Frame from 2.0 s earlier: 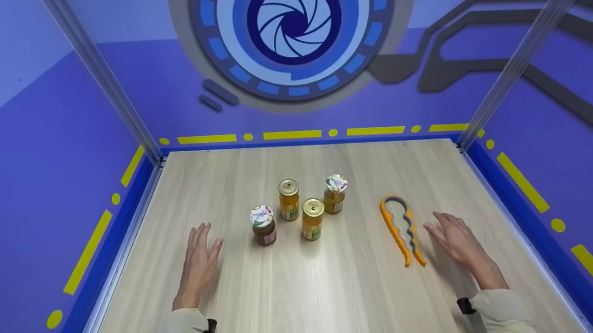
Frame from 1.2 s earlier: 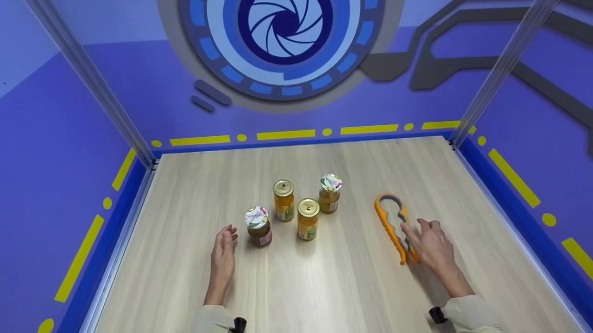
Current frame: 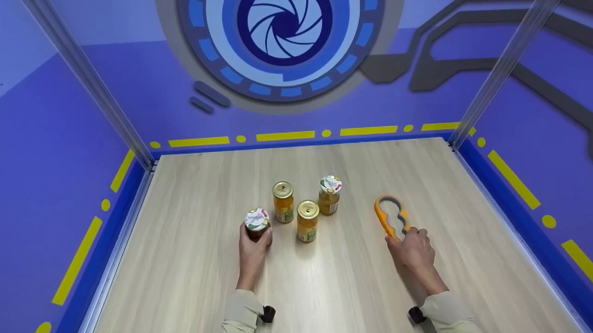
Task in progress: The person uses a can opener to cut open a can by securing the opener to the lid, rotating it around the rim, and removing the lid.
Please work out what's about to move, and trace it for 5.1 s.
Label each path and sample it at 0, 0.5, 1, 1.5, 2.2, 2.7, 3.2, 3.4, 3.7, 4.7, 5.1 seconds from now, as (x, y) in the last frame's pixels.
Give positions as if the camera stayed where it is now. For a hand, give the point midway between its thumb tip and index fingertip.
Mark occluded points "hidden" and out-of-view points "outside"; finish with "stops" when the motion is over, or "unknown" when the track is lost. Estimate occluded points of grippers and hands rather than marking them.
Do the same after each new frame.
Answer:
orange and gray jar opener: (396, 225) (391, 227) (376, 227) (355, 221) (330, 234) (317, 248) (315, 252) stops
glass jar of dark brown jam: (258, 232) (263, 237) (276, 248) (290, 258) (309, 269) (311, 270) (312, 273) (312, 273) hidden hidden hidden
white fruit-patterned jar lid: (257, 219) (262, 223) (275, 234) (290, 244) (309, 255) (314, 255) stops
left hand: (263, 225) (270, 230) (282, 240) (298, 250) (318, 260) (323, 262) (328, 265) (328, 265) (328, 264) (321, 262) (324, 259)
right hand: (401, 241) (399, 244) (386, 242) (369, 240) (348, 253) (335, 263) (332, 263) (333, 258) (333, 254) (328, 263) (326, 266)

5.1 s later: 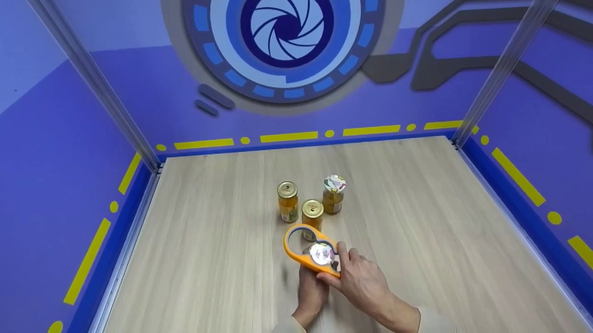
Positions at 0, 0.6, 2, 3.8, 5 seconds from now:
orange and gray jar opener: (318, 252) (318, 254) (309, 255) (302, 256) (291, 261)
white fruit-patterned jar lid: (321, 253) (322, 256) (312, 258) (305, 258) (294, 261)
left hand: (329, 258) (331, 264) (308, 267) (316, 270) (305, 273)
right hand: (331, 264) (334, 264) (323, 266) (317, 267) (308, 266)

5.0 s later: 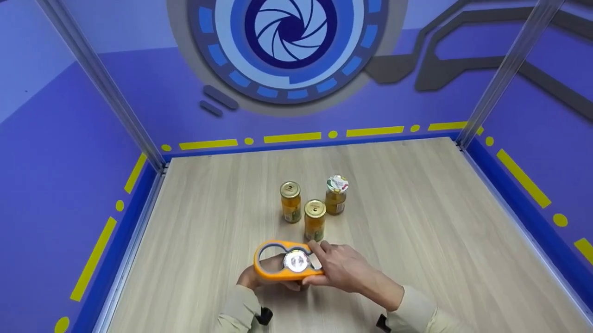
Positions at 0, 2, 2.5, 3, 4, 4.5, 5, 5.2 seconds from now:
orange and gray jar opener: (293, 261) (294, 257) (294, 256) (290, 254) (295, 253) (307, 255) (317, 256) (316, 257)
glass jar of dark brown jam: hidden hidden hidden hidden (285, 268) (265, 255) (255, 242) (249, 234)
white fruit-patterned jar lid: (296, 261) (298, 259) (298, 257) (292, 254) (299, 252) (311, 256) (320, 258) (320, 258)
right hand: (310, 266) (308, 268) (310, 265) (305, 260) (312, 258) (324, 261) (333, 263) (333, 264)

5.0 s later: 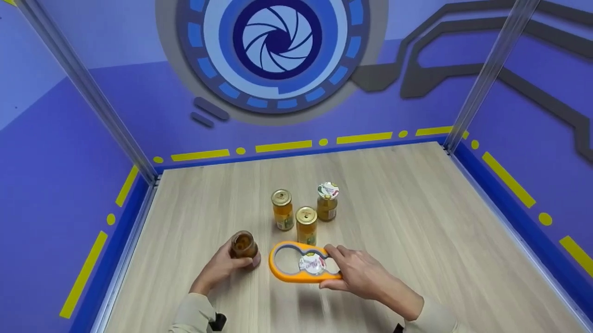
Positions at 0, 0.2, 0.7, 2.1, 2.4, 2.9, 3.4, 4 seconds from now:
orange and gray jar opener: (309, 263) (308, 264) (309, 265) (308, 268) (305, 269) (297, 269) (295, 273) (295, 279)
glass jar of dark brown jam: (246, 251) (240, 243) (228, 229) (222, 221) stops
white fruit-patterned jar lid: (312, 265) (312, 265) (313, 266) (311, 268) (309, 269) (301, 269) (300, 273) (301, 278)
left hand: (253, 248) (247, 242) (234, 228) (226, 229) (237, 240) (281, 255) (301, 263) (306, 270)
right hand: (325, 269) (325, 270) (326, 272) (324, 274) (321, 275) (314, 274) (312, 277) (311, 281)

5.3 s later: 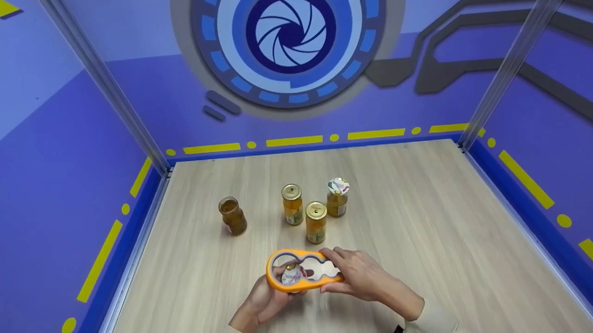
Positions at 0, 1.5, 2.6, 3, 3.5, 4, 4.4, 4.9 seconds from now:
orange and gray jar opener: (307, 270) (328, 263) (333, 263) (336, 260) (342, 256) (347, 255) (346, 255) (342, 253)
white fruit-patterned jar lid: (292, 276) (219, 241) stops
left hand: (297, 263) (225, 240) (229, 242) (236, 239) (268, 231) (288, 208) (296, 202) (294, 206)
right hand: (322, 274) (342, 268) (348, 269) (350, 266) (356, 263) (360, 264) (359, 263) (355, 260)

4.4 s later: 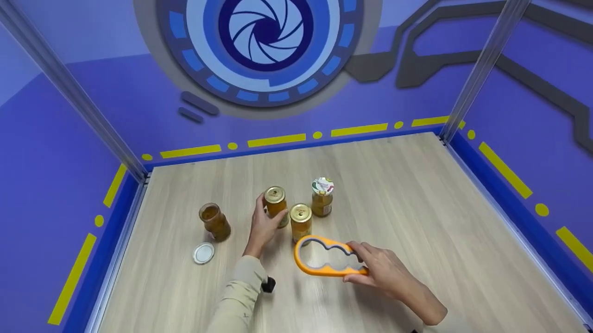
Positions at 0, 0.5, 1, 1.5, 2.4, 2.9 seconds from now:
orange and gray jar opener: (333, 257) (328, 255) (321, 256) (314, 254) (306, 265) (304, 265)
tall amber jar with gold lid: (276, 206) (274, 212) (269, 234) (274, 260) (308, 276) (308, 276)
left hand: (280, 204) (279, 208) (275, 229) (283, 253) (315, 269) (316, 272)
right hand: (346, 264) (341, 262) (336, 262) (329, 261) (321, 268) (320, 273)

